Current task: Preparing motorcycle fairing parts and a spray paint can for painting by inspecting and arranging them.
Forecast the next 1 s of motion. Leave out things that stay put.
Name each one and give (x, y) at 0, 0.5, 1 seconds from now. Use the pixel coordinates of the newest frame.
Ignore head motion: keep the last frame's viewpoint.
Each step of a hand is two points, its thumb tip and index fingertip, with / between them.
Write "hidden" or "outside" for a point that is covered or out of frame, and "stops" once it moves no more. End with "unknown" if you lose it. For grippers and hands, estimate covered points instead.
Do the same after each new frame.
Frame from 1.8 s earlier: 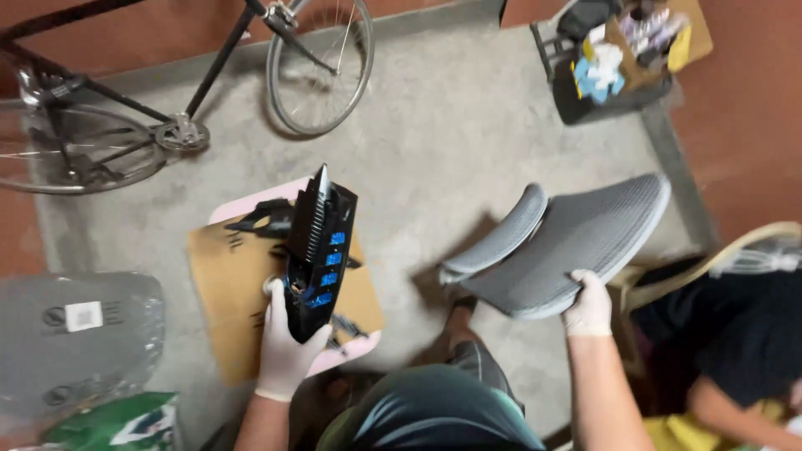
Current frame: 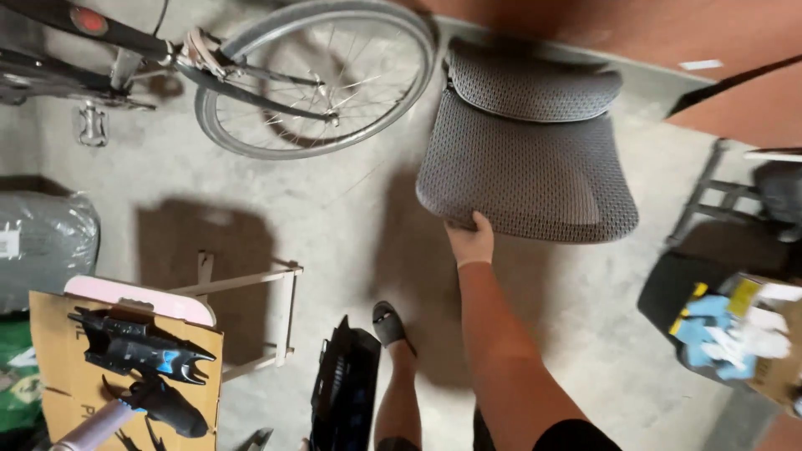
gray mesh chair backrest: (526, 150) (484, 165) (484, 165)
right hand: (481, 206)/(475, 204) (436, 227)/(437, 235) (453, 346)/(453, 348)

